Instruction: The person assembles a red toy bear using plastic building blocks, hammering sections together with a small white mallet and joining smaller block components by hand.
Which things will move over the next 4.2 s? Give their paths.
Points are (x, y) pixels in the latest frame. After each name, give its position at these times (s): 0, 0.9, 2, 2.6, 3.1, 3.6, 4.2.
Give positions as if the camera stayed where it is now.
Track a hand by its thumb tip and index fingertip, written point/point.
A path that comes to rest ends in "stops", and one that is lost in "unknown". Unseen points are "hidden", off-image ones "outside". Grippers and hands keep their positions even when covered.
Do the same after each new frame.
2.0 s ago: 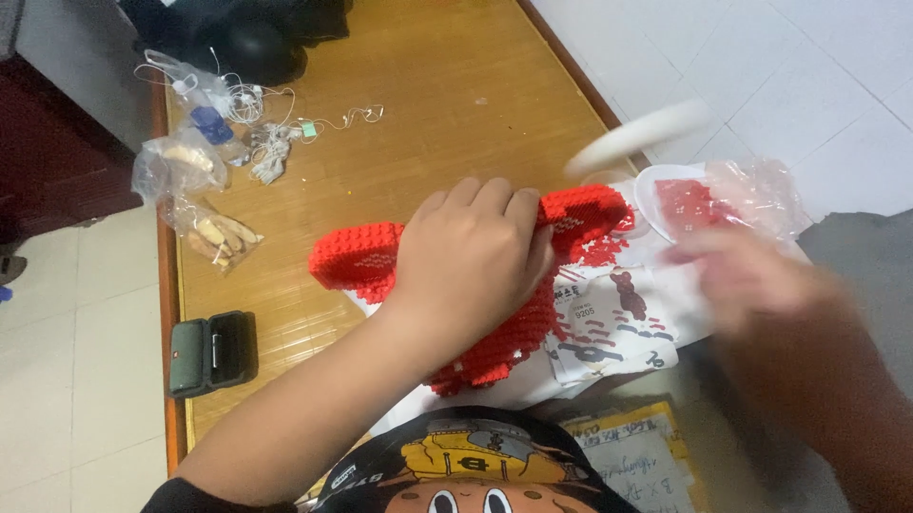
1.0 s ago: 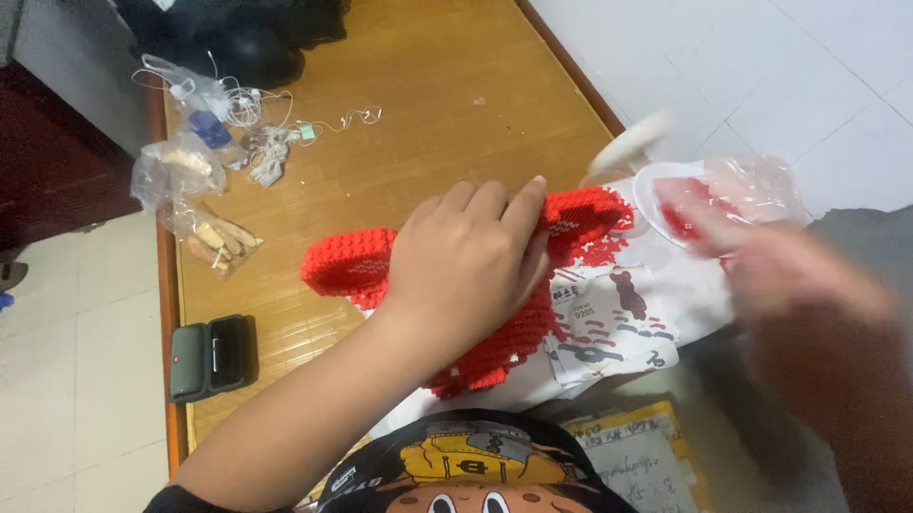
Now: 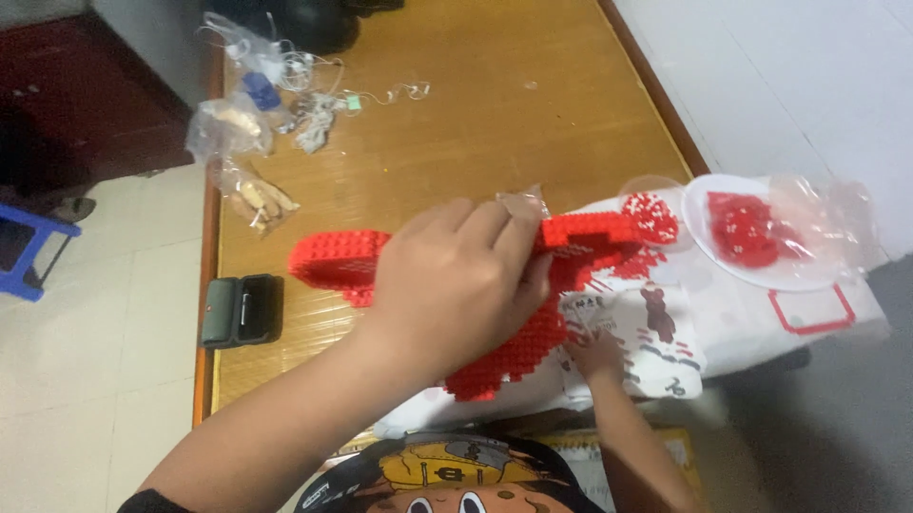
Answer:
red building-block bear: (492, 299) (476, 310) (468, 320) stops
small white mallet: (737, 258) (770, 260) (638, 199) (745, 240) (735, 227) (740, 216) (741, 249)
small red block piece: hidden (686, 244) (588, 228) (606, 226) (600, 226) (608, 223) hidden
left hand: (534, 249)/(526, 219) (547, 243)/(528, 236) (562, 256)/(572, 211) (527, 250)/(570, 211) (539, 255)/(569, 209) (519, 251)/(582, 213) (511, 256)/(579, 218)
right hand: (564, 340)/(586, 336) (679, 271)/(700, 234) (593, 244)/(600, 228) (635, 227)/(631, 215) (620, 220)/(619, 217) (631, 216)/(621, 213) (837, 306)/(791, 309)

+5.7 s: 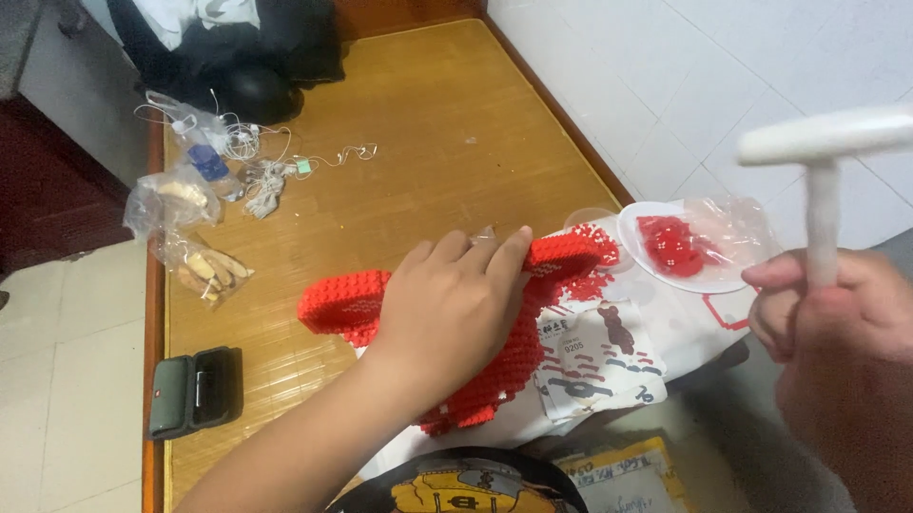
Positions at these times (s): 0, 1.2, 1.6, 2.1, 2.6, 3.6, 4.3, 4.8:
small white mallet: (823, 192) (646, 216) (615, 253) (623, 243) (712, 215) (686, 213) (649, 214) (634, 224)
left hand: (516, 263)/(520, 234) (514, 262)/(515, 241) (504, 273)/(540, 228) (509, 269)/(536, 228) (499, 276)/(540, 239) (519, 266)/(522, 232) (517, 265)/(514, 240) (515, 263)/(510, 247)
right hand: (802, 284)/(751, 292) (698, 291)/(663, 298) (703, 316)/(678, 308) (700, 291)/(668, 297) (738, 304)/(703, 306) (739, 299)/(715, 299) (710, 284)/(672, 291) (721, 295)/(690, 314)

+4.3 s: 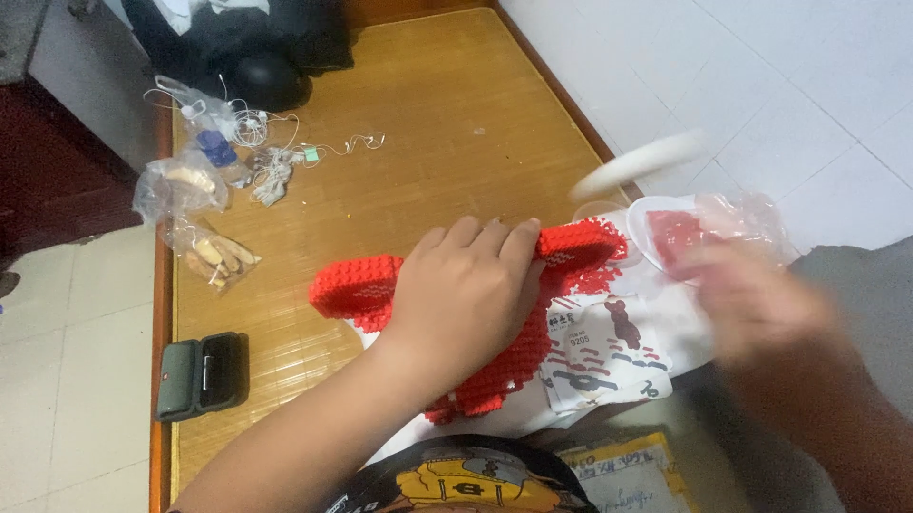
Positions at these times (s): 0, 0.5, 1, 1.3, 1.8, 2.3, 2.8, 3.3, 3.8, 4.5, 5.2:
red building-block bear: (478, 321) (475, 318) (480, 322) (479, 320) (480, 306) (486, 300) (481, 308) (484, 313) (482, 316) (481, 323) (441, 324)
small white mallet: (665, 204) (649, 214) (774, 163) (818, 160) (773, 188) (645, 266) (615, 302) (644, 256) (644, 243) (633, 245) (613, 240)
left hand: (530, 253)/(527, 228) (527, 250)/(523, 235) (534, 255)/(524, 238) (523, 258)/(547, 209) (517, 262)/(556, 223) (520, 253)/(557, 220) (520, 257)/(554, 224) (519, 256)/(554, 226) (519, 259)/(553, 226) (533, 281)/(532, 199) (372, 287)/(398, 266)
right hand: (725, 276)/(686, 283) (737, 287)/(704, 306) (765, 260)/(722, 276) (858, 239)/(776, 260) (765, 270)/(717, 293) (736, 340)/(721, 317) (728, 337)/(702, 319) (722, 303)/(702, 317) (729, 303)/(701, 302) (711, 308)/(673, 327) (673, 325)/(648, 305)

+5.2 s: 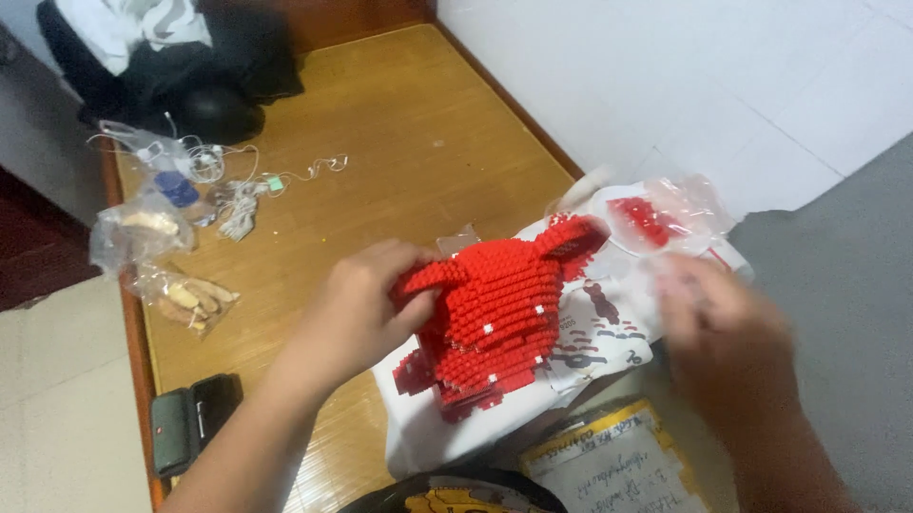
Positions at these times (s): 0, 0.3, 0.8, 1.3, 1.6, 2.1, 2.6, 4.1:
small white mallet: (616, 228) (684, 202) (654, 219) (658, 234) (676, 218) (721, 212) (671, 207) (486, 290)
left hand: (425, 295)/(443, 274) (426, 295)/(435, 272) (427, 296)/(440, 263) (430, 297)/(428, 278) stops
right hand: (674, 287)/(651, 276) (670, 281)/(654, 269) (662, 308)/(642, 292) (679, 329)/(653, 302) (663, 315)/(643, 292) (677, 309)/(654, 297) (667, 300)/(647, 298) (557, 336)/(547, 359)

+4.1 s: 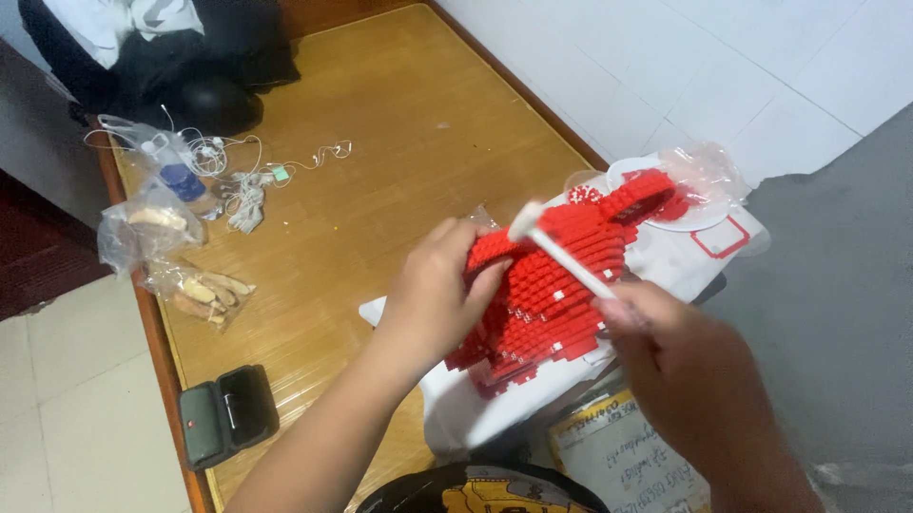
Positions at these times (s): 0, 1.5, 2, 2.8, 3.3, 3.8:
red building-block bear: (546, 282) (540, 283) (539, 284) (546, 284) (570, 276) (575, 277)
small white mallet: (559, 254) (529, 262) (576, 251) (626, 246) (720, 221) (743, 178)
left hand: (500, 263)/(493, 247) (506, 258)/(491, 256) (507, 258)/(499, 250) (507, 254)/(491, 265) (587, 252)/(546, 231) (626, 208)/(596, 215)
right hand: (645, 293)/(624, 319) (595, 304)/(587, 331) (622, 305)/(610, 333) (657, 322)/(634, 320) (754, 282)/(724, 288) (767, 242)/(718, 248)

